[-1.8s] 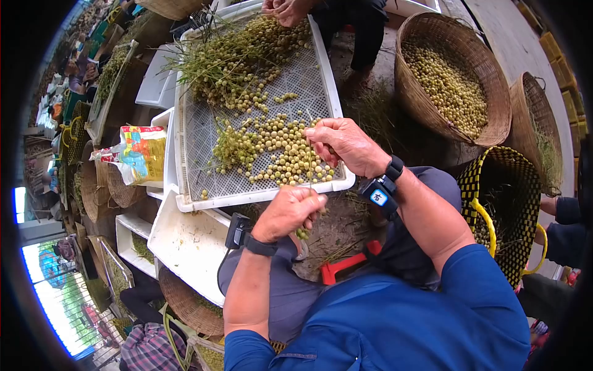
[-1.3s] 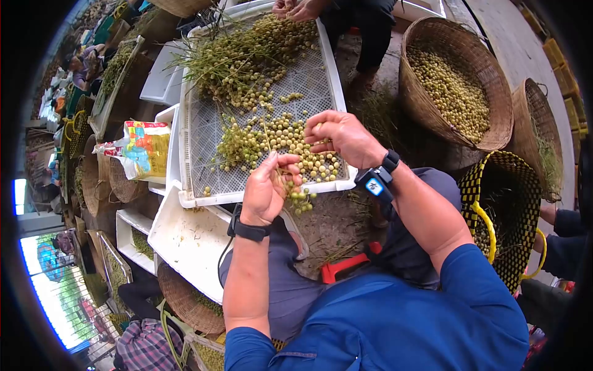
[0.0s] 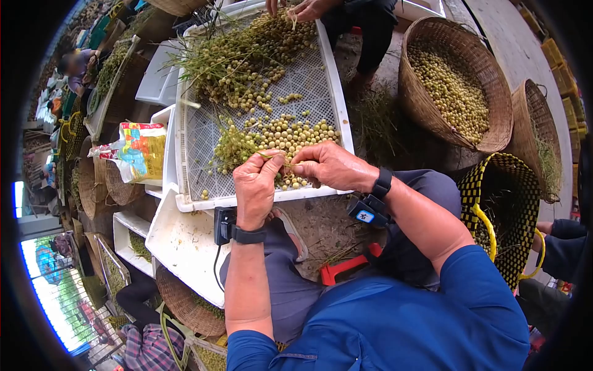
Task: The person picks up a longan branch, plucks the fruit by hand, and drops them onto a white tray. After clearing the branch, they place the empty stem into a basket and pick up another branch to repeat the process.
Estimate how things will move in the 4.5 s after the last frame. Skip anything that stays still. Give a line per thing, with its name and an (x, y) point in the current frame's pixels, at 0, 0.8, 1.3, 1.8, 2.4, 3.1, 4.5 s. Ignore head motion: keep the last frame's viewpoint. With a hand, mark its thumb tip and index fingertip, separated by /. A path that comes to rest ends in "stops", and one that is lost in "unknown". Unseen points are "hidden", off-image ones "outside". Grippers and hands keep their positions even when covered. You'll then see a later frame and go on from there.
longan branch with sparse green fruit: (284, 167) (275, 174) (279, 164) (286, 171) (261, 173) (261, 169) (269, 164)
left hand: (280, 156)/(283, 154) (256, 152)/(262, 149) (286, 162)/(288, 161) (281, 157)/(284, 158) (246, 151)/(250, 151) (245, 151)/(248, 150) (283, 163)/(284, 166)
right hand: (294, 168)/(295, 172) (304, 150)/(299, 157) (297, 160)/(299, 173) (295, 161)/(298, 172) (302, 155)/(295, 166) (293, 159)/(288, 167) (306, 149)/(292, 154)

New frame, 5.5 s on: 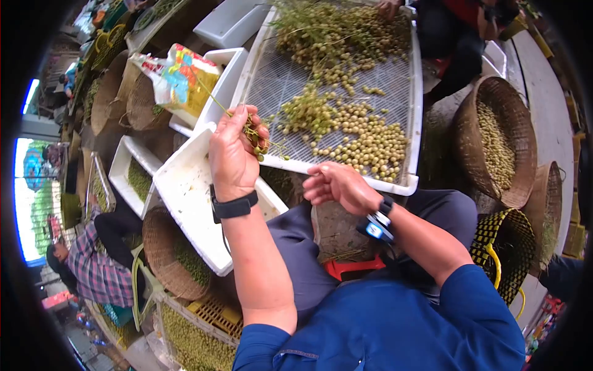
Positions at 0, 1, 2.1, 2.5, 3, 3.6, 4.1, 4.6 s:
longan branch with sparse green fruit: (250, 133) (368, 133) (349, 123) (359, 131) (346, 123) (349, 127) (347, 127) (382, 146)
handful of green longans: hidden hidden hidden (384, 157) (391, 155) (400, 153) (402, 160) (399, 153)
left hand: (239, 108)/(250, 110) (367, 124)/(372, 117) (338, 111)/(347, 108) (345, 116)/(357, 114) (336, 111)/(347, 109) (341, 115)/(353, 113) (341, 108)/(349, 108) (402, 147)/(402, 145)
right hand: (325, 167)/(311, 173) (387, 141)/(372, 146) (388, 146)/(382, 142) (389, 141)/(376, 148) (388, 142)/(381, 145) (399, 134)/(395, 144) (400, 138)/(395, 149) (403, 139)/(393, 138)

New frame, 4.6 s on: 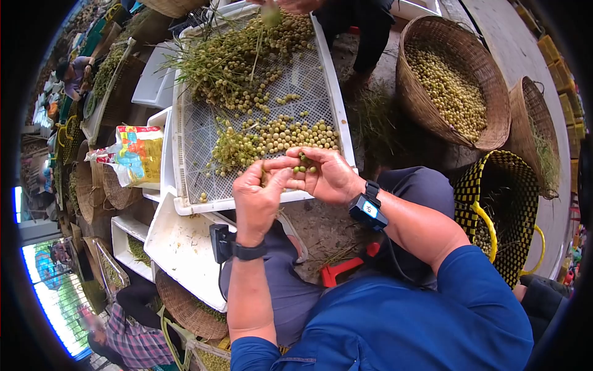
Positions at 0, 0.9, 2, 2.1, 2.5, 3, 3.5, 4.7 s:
handful of green longans: (305, 165) (302, 180) (317, 183) (318, 183) (379, 166) (358, 196) hidden hidden
left hand: (288, 167)/(290, 163) (282, 166)/(281, 169) (287, 168)/(285, 168) (291, 172)/(290, 178) (385, 192)/(384, 176) (359, 219)/(360, 214) (359, 231)/(359, 228) (346, 247)/(343, 238)
right hand: (305, 148)/(292, 153) (295, 160)/(289, 172) (299, 166)/(301, 177) (314, 166)/(314, 177) (383, 145)/(371, 150) (356, 182)/(346, 187) (352, 211)/(347, 210) (344, 219)/(332, 221)

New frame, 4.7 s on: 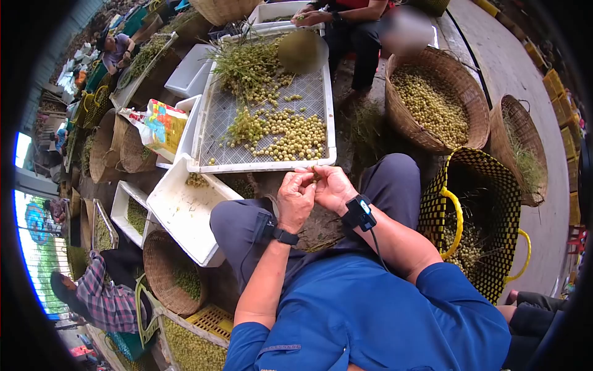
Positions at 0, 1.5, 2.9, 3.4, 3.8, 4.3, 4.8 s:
handful of green longans: hidden hidden (317, 184) (316, 185) (309, 188) (264, 173) hidden
left hand: (314, 186)/(312, 177) (315, 179)/(313, 180) (298, 173)/(299, 177) (303, 175)/(304, 170) (291, 179)/(292, 182) (217, 267)/(226, 279) (198, 248)/(198, 255)
right hand: (316, 167)/(306, 167) (315, 169)/(310, 170) (316, 171)/(310, 173) (312, 172)/(310, 173) (305, 178)/(303, 177) (259, 161)/(257, 167) (224, 155)/(228, 168)

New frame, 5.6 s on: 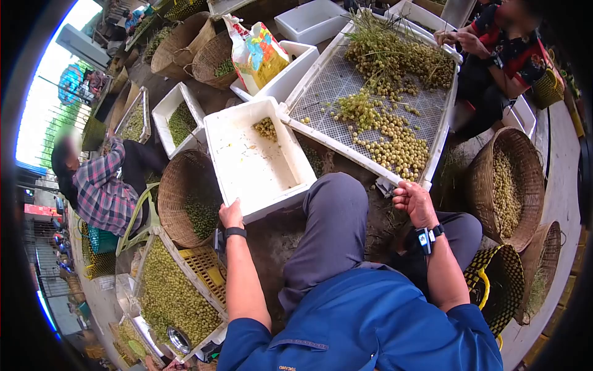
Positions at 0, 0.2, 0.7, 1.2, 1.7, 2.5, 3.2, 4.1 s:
white foam box: (257, 160) (257, 157) (212, 156) (237, 149) (241, 159) (229, 153) (243, 163) (244, 159)
left hand: (235, 200)/(233, 198) (220, 186)/(219, 183) (191, 217)/(189, 211) (212, 203)/(210, 196) (224, 214)/(221, 206) (243, 209)/(243, 206) (226, 217)/(223, 212) (231, 213)/(229, 211)
right hand: (410, 183)/(401, 184) (413, 183)/(403, 187) (413, 179)/(398, 186) (420, 177)/(410, 176) (418, 179)/(399, 181) (392, 185)/(384, 189) (392, 191)/(387, 193) (380, 192)/(376, 194)

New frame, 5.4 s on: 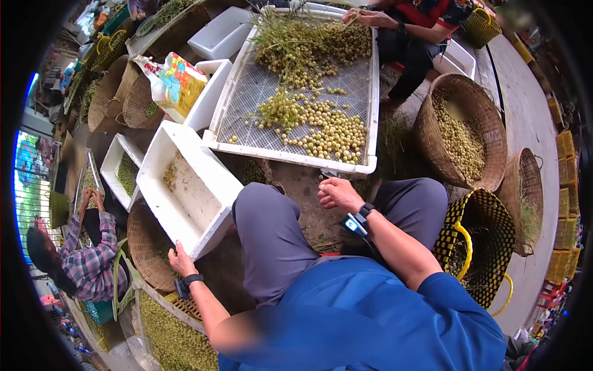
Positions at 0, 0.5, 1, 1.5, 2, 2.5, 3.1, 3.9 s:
longan branch with dense yellow fruit: (280, 110) (280, 110) (280, 110) (311, 109) (316, 126) (311, 122) (303, 112) (296, 100)
left hand: (177, 243)/(172, 247) (249, 123)/(249, 127) (253, 99)/(257, 102) (285, 75)/(294, 79) (296, 79)/(305, 82) (297, 82)/(306, 87) (290, 80)/(300, 86) (270, 71)/(283, 76)
right hand: (320, 185)/(320, 187) (349, 143)/(348, 140) (351, 143)/(350, 140) (349, 119)/(346, 114) (341, 105)/(321, 112) (352, 104)/(332, 115) (349, 113)/(333, 114) (351, 116)/(347, 111)

